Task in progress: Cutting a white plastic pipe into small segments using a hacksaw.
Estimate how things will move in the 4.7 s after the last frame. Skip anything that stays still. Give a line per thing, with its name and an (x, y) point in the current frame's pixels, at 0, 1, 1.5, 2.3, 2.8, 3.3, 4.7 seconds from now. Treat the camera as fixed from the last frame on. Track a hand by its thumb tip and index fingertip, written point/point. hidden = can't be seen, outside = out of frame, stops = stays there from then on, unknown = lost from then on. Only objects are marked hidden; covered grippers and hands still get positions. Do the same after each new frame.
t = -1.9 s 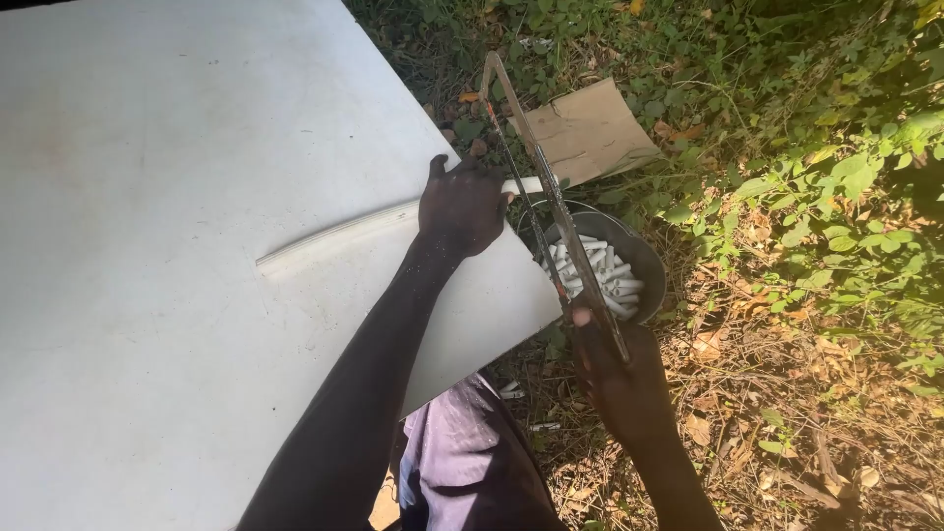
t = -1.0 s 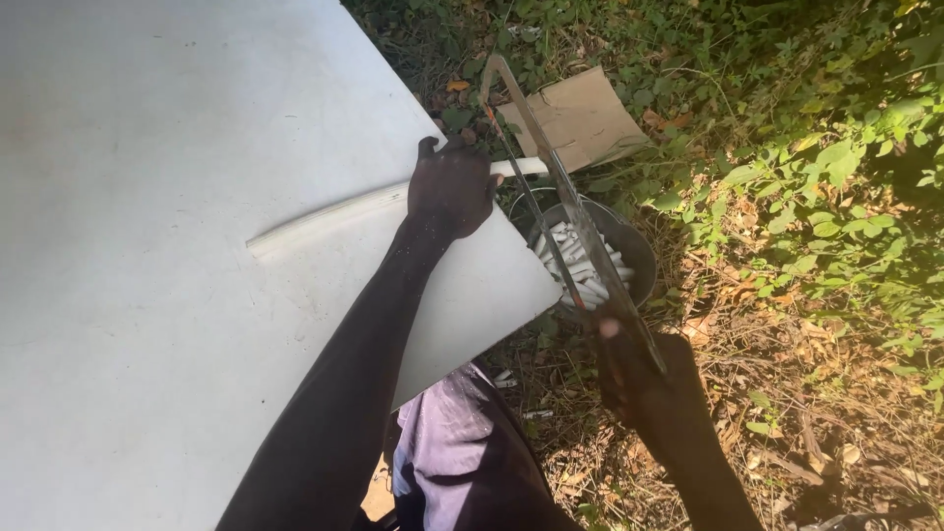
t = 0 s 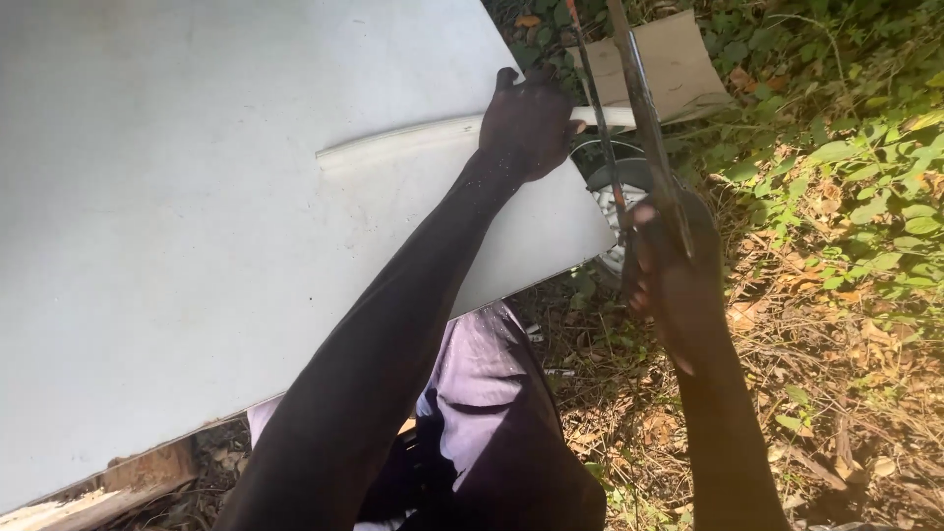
metal hacksaw: (640, 118) (656, 142) (644, 133) (634, 91) (657, 155) (656, 158) (612, 99)
long white plastic pipe: (472, 130) (469, 122) (472, 119) (471, 119) (465, 117) (466, 118) (459, 116)
left hand: (581, 124)/(558, 126) (570, 114)/(548, 120) (573, 109)/(549, 114) (574, 118)/(555, 117) (575, 108)/(554, 107) stops
right hand: (642, 205)/(630, 226) (655, 274)/(633, 252) (666, 240)/(644, 300) (645, 181)/(614, 205) (673, 282)/(669, 347) (662, 281)/(650, 328) (622, 196)/(619, 260)

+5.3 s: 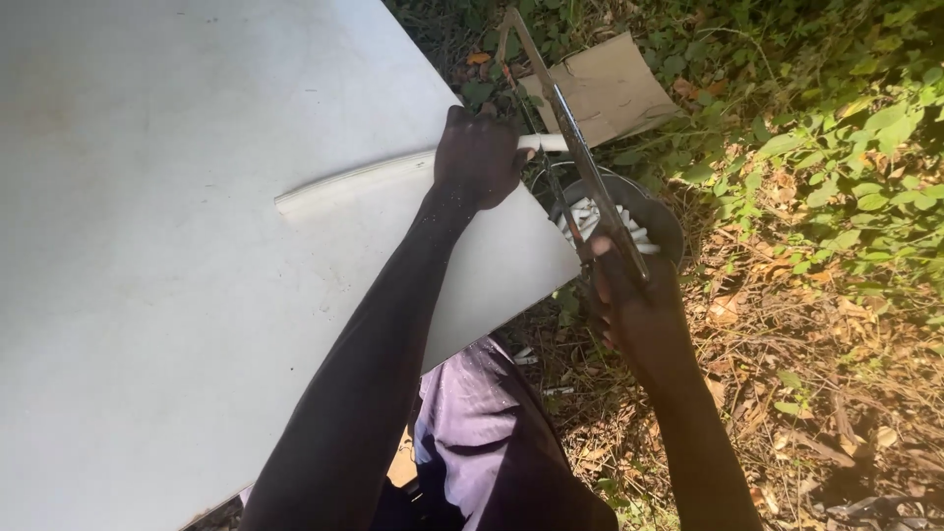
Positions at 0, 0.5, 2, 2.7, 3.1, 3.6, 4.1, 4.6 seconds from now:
metal hacksaw: (578, 155) (578, 161) (596, 191) (570, 147) (578, 174) (566, 180) (564, 172) (599, 149)
long white plastic pipe: (426, 162) (422, 162) (415, 168) (419, 166) (413, 165) (415, 162) (411, 161) (391, 162)
left hand: (526, 152)/(504, 147) (522, 149)/(499, 149) (521, 151)/(501, 130) (525, 153)/(503, 151) (516, 153)/(505, 145) (518, 139)/(506, 140) (514, 139)/(499, 140) (494, 139)/(489, 121)
right hand: (592, 247)/(590, 312) (596, 242)/(584, 313) (631, 301)/(622, 355) (583, 227)/(574, 293) (609, 279)/(574, 273) (597, 291)/(563, 306) (594, 275)/(561, 297) (621, 278)/(576, 281)

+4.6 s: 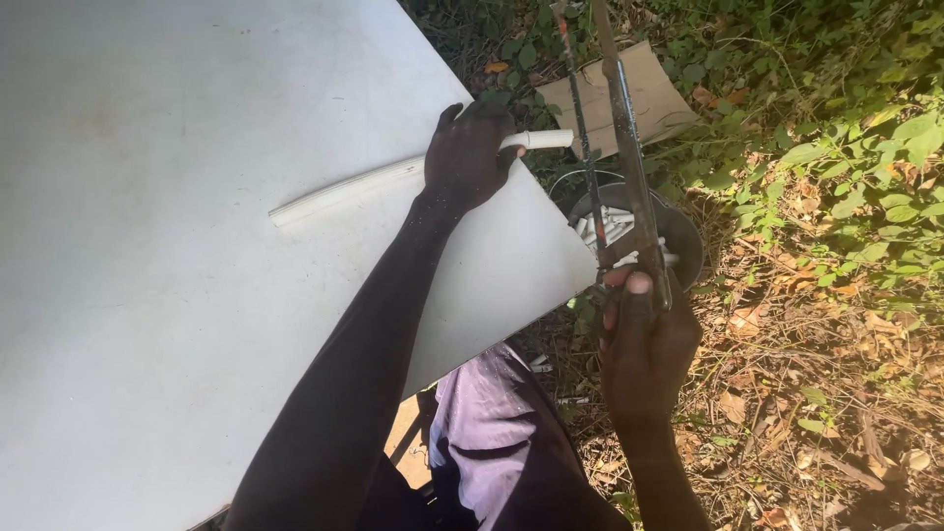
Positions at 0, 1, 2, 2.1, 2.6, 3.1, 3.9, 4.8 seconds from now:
metal hacksaw: (625, 155) (529, 179) (492, 193) (491, 204) (475, 205) (466, 212) (454, 218) (445, 190)
long white plastic pipe: (419, 168) (333, 196) (339, 206) (334, 208) (306, 200) (287, 195) (274, 191) (260, 172)
left hand: (519, 147)/(514, 130) (426, 128)/(424, 163) (438, 171)/(420, 168) (436, 173)/(419, 168) (408, 174)/(402, 166) (394, 172)/(384, 166) (385, 178)/(382, 159) (370, 197)/(393, 186)
right hand: (647, 280)/(601, 283) (546, 270)/(538, 270) (539, 322)/(522, 326) (541, 338)/(522, 345) (531, 347)/(510, 355) (512, 349)/(506, 374) (510, 360)/(496, 395) (628, 242)/(603, 243)

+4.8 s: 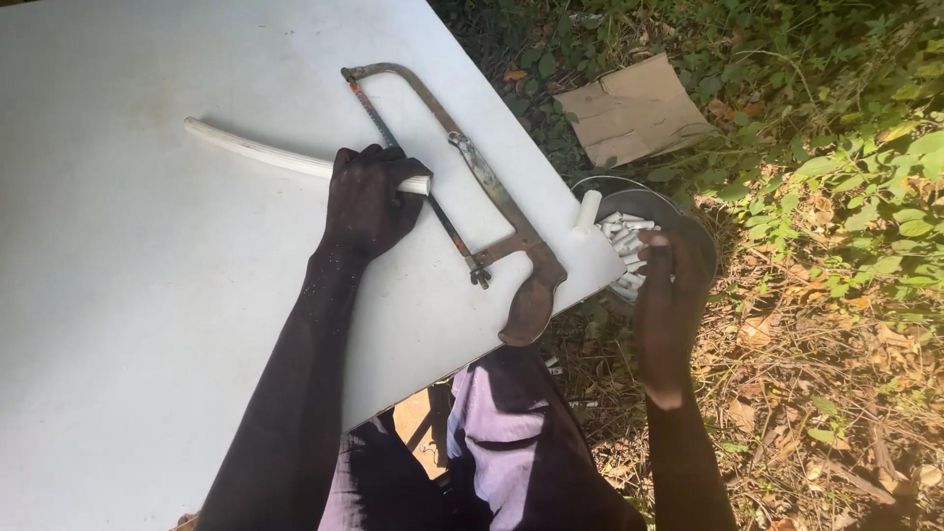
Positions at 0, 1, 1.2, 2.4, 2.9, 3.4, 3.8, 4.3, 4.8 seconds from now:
metal hacksaw: (475, 184) (475, 184) (475, 184) (484, 205) (800, 195) (713, 197) (659, 218) (639, 206) (637, 208)
long white plastic pipe: (307, 165) (311, 167) (312, 164) (290, 194) (480, 222) (494, 208) (508, 201) (505, 194) (508, 192)
short white pipe segment: (587, 211) (648, 252) (638, 203) hidden hidden hidden hidden hidden hidden
left hand: (407, 192)/(429, 183) (410, 197)/(431, 168) (409, 199)/(420, 161) (374, 215)/(375, 195) (561, 216)/(554, 189) (566, 202)/(566, 174) (564, 203)/(563, 191) (575, 195)/(568, 181) (572, 194)/(574, 179)
right hand: (656, 241)/(630, 242) (680, 261)/(660, 268) (677, 249)/(667, 254) (598, 326)/(597, 375) (738, 366)/(704, 345) (723, 354)/(691, 348) (706, 348)/(667, 345) (685, 333)/(652, 377) (682, 324)/(637, 348)

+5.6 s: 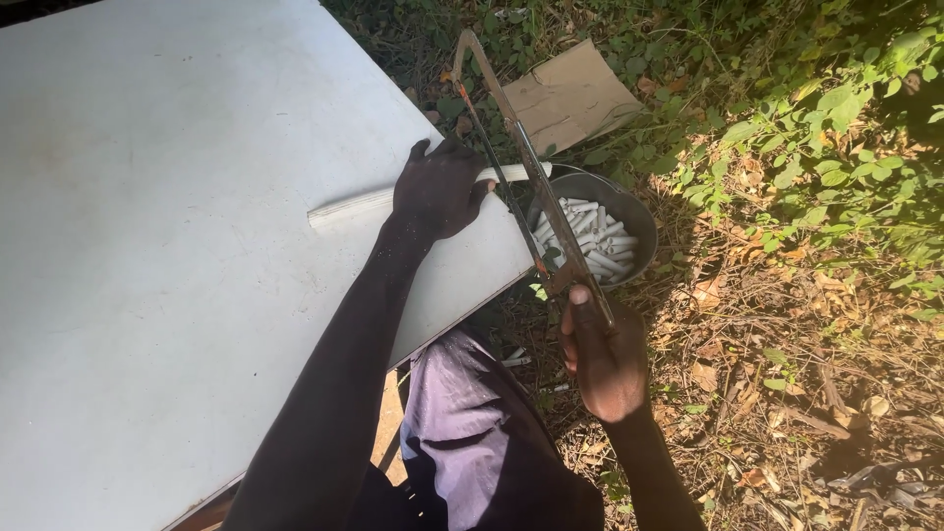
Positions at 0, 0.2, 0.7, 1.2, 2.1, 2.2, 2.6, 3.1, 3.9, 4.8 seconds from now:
metal hacksaw: (537, 184) (536, 184) (544, 199) (532, 197) (535, 164) (542, 169) (533, 161) (527, 141) (539, 142) (544, 154)
long white plastic pipe: (426, 189) (428, 188) (427, 187) (429, 190) (428, 182) (433, 183) (432, 182) (434, 180) (446, 195) (453, 197)
left hand: (486, 184)/(485, 168) (487, 183)/(485, 169) (490, 184)/(482, 176) (488, 185)/(489, 167) (490, 178)/(485, 163) (488, 178)/(484, 162) (489, 178)/(486, 163) (490, 176)/(485, 162) (498, 186)/(491, 175) (509, 191)/(498, 184)
right hand: (587, 293)/(557, 333) (582, 294)/(556, 339) (582, 312)/(578, 364) (570, 295)/(548, 339) (577, 246)/(556, 297) (578, 257)/(558, 308) (567, 250)/(548, 296) (561, 231)/(551, 287) (574, 217)/(564, 272) (583, 244)/(574, 296)

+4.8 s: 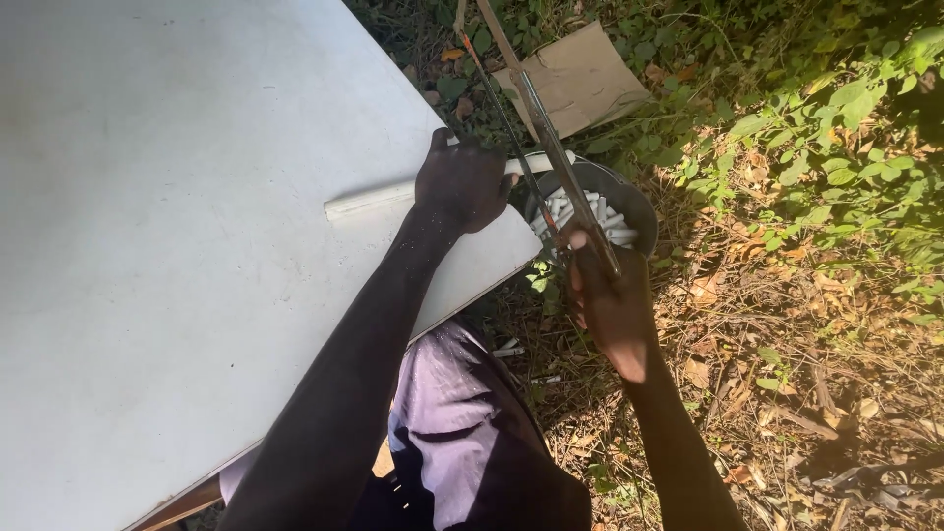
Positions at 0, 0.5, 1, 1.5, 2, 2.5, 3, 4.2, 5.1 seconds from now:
metal hacksaw: (546, 140) (549, 135) (588, 211) (591, 225) (594, 218) (585, 234) (609, 251) (580, 219) (579, 217)
long white plastic pipe: (448, 181) (457, 182) (462, 199) (466, 205) (472, 202) (468, 208) (472, 197) stops
left hand: (507, 177)/(496, 170) (513, 179)/(500, 173) (527, 195)/(508, 194) (532, 208)/(519, 199) (532, 203)/(519, 198) (537, 198)/(512, 201) (540, 192)/(512, 201) (539, 198)/(526, 188) (530, 197)/(522, 187)
right hand: (583, 238)/(571, 292) (577, 228)/(566, 284) (621, 354)/(601, 353) (604, 406)/(607, 391) (620, 356)/(604, 396) (616, 377)/(609, 428) (641, 394)/(618, 405) (607, 335)/(590, 374) (599, 307)/(590, 369)

